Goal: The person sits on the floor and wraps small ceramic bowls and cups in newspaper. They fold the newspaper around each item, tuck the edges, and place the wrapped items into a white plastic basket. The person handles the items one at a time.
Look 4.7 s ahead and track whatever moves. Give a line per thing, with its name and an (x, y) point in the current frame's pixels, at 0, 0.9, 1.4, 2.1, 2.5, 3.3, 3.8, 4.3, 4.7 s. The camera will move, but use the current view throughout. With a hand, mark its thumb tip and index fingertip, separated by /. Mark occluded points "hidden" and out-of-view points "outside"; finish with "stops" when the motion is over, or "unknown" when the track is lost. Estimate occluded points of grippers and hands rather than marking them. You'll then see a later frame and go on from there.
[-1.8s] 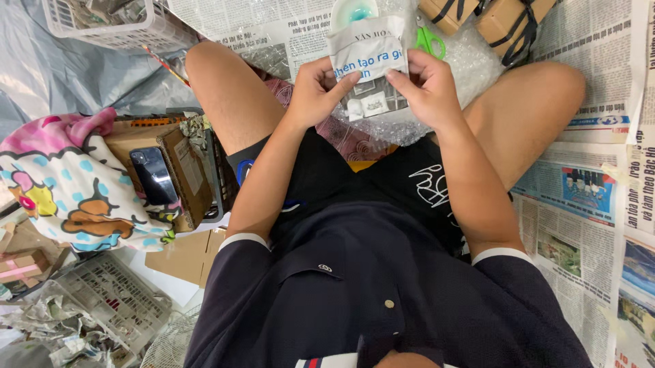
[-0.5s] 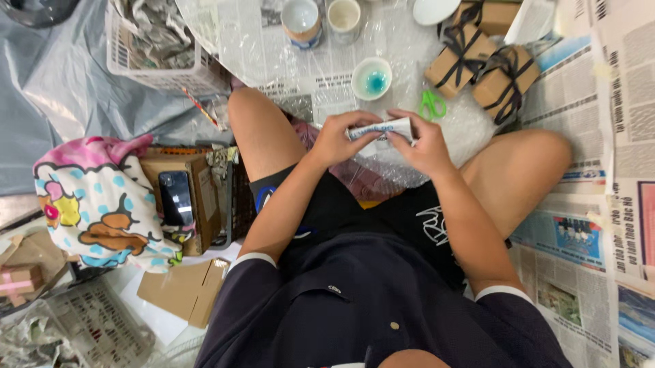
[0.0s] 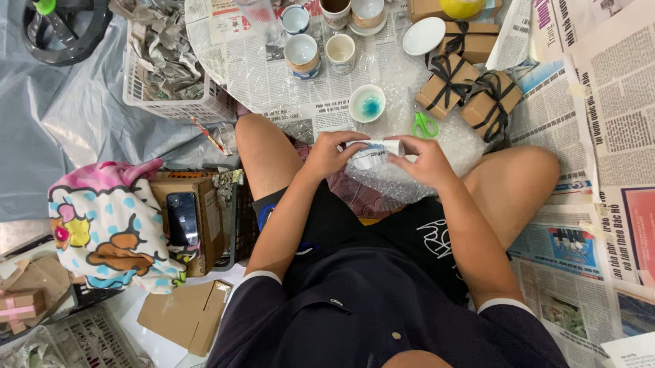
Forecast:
small newspaper piece with blue headline: (374, 150) (380, 141) (381, 141) (381, 152) (373, 150) (379, 140) (362, 150) (84, 75) hidden
left hand: (365, 147)/(368, 138) (368, 146)/(369, 134) (368, 147)/(371, 135) (366, 143)/(371, 136) (366, 141)/(369, 129) (369, 149)/(369, 144) (341, 150)/(346, 140) (97, 71)/(60, 61) (257, 59)/(244, 33)
right hand: (390, 159)/(388, 141) (384, 153)/(396, 123) (391, 145)/(394, 138) (397, 151)/(382, 153) (386, 150)/(385, 134) (392, 144)/(388, 146) (383, 154)/(378, 148) (362, 118)/(357, 101) (362, 137)/(359, 101)

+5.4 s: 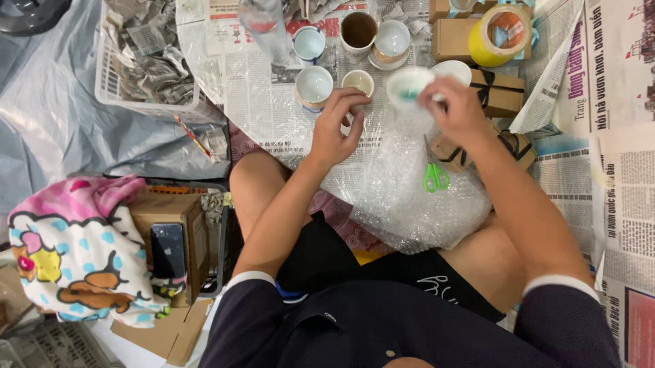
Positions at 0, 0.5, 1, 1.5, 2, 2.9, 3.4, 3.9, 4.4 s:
white bowl with turquoise center: (410, 87) (397, 32) stops
green printed newspaper sheet: hidden hidden hidden hidden hidden outside outside (345, 3) (373, 228)
blue-rimmed bowl stuffed with newspaper: hidden hidden hidden hidden hidden hidden hidden outside (373, 196)
left hand: (360, 114)/(365, 100) (371, 123)/(381, 112) (372, 132)/(381, 119) (356, 107)/(356, 84) (343, 108)/(336, 83) (351, 113)/(344, 81) (350, 111)/(341, 78) (312, 95)/(302, 70) (370, 160)/(379, 149)
right hand: (426, 99)/(425, 97) (401, 44)/(405, 40) (392, 48)/(399, 31) outside (292, 2)/outside outside outside outside (398, 185)/(383, 182)

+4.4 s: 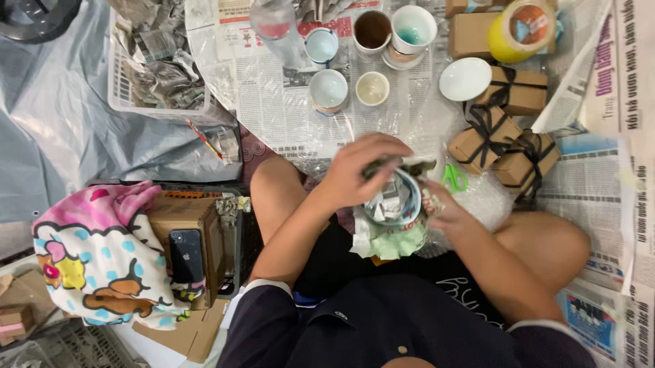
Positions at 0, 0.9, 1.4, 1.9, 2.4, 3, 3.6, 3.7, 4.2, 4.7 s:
green printed newspaper sheet: (392, 230) (401, 222) (457, 196) (434, 205) (431, 205) (430, 206) (419, 213) (422, 214) (425, 207) (420, 222)
blue-rimmed bowl stuffed with newspaper: (392, 198) (417, 200) (397, 130) (380, 88) (384, 86) (385, 104) stops
left hand: (392, 166)/(401, 154) (412, 184)/(420, 173) (370, 123)/(370, 127) (358, 81)/(351, 98) (364, 82)/(356, 98) (405, 199)/(402, 183) (381, 194)/(385, 185) (377, 192)/(381, 187) (383, 200)/(382, 196) (370, 200)/(378, 195)
right hand: (415, 185)/(399, 182) (448, 191)/(436, 177) (474, 196)/(457, 178) (463, 192)/(454, 176) (459, 193)/(451, 176) (469, 208)/(461, 179) (444, 204)/(444, 192) (453, 209)/(454, 199) (460, 199)/(458, 196) (458, 197)/(458, 194)

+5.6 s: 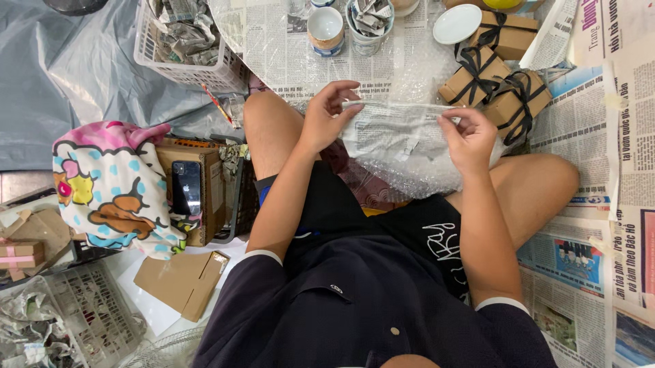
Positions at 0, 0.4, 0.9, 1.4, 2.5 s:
green printed newspaper sheet: (399, 128) (401, 135) (403, 134) (397, 135) (391, 142)
left hand: (360, 108)/(357, 84) (384, 135)/(390, 125) (387, 137)/(393, 126) (384, 137)/(387, 128) (375, 130)/(378, 122)
right hand: (441, 120)/(445, 113) (420, 134)/(438, 111) (411, 133)/(407, 127) (407, 133)/(404, 129) (411, 132)/(410, 128)

